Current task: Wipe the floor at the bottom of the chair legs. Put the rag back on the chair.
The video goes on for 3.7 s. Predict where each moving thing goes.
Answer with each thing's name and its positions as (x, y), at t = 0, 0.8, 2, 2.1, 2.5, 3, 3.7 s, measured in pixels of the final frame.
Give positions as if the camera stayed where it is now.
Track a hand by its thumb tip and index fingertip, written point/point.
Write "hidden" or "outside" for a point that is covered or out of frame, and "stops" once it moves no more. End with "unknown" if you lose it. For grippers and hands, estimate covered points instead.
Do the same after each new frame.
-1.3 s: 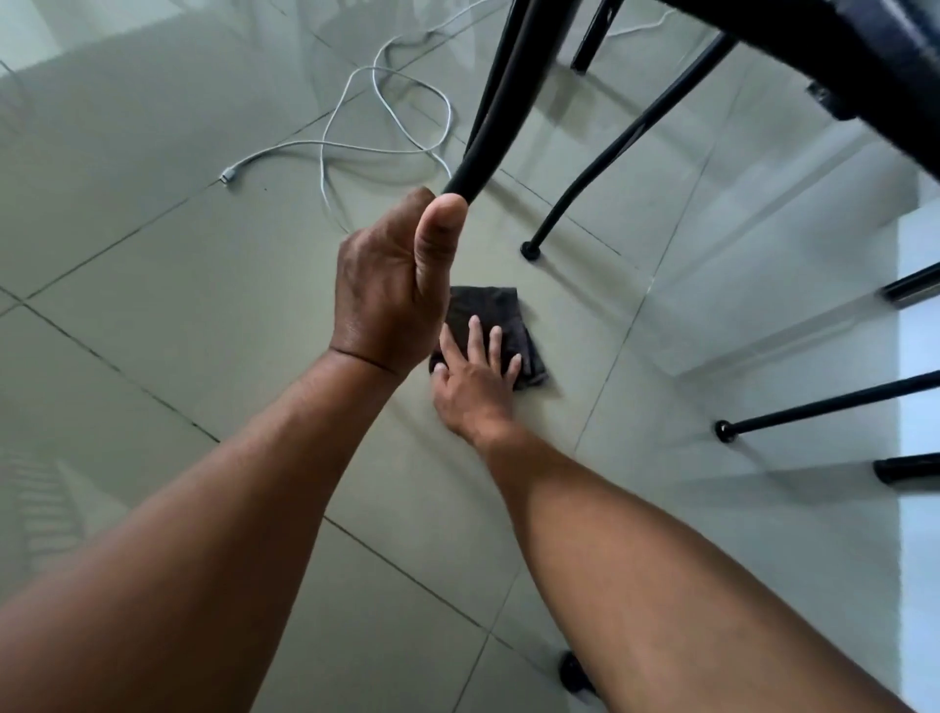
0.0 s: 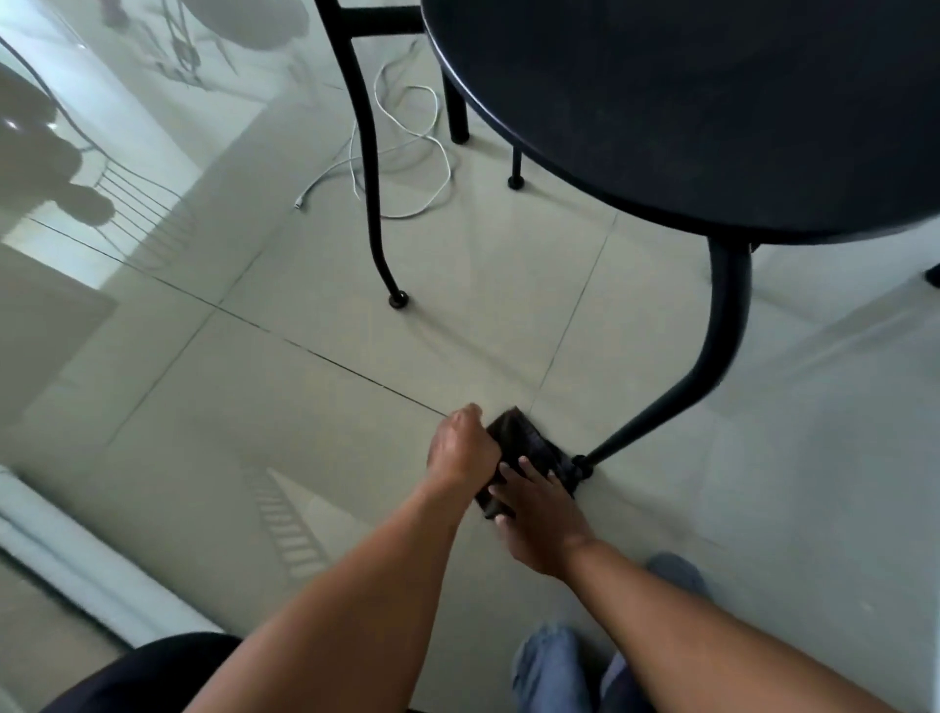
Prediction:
dark gray rag: (524, 460) (470, 494) hidden hidden hidden outside outside
left hand: (475, 436)/(476, 412) (447, 506)/(459, 488) unknown
right hand: (499, 513)/(488, 485) (477, 501)/(485, 482) unknown

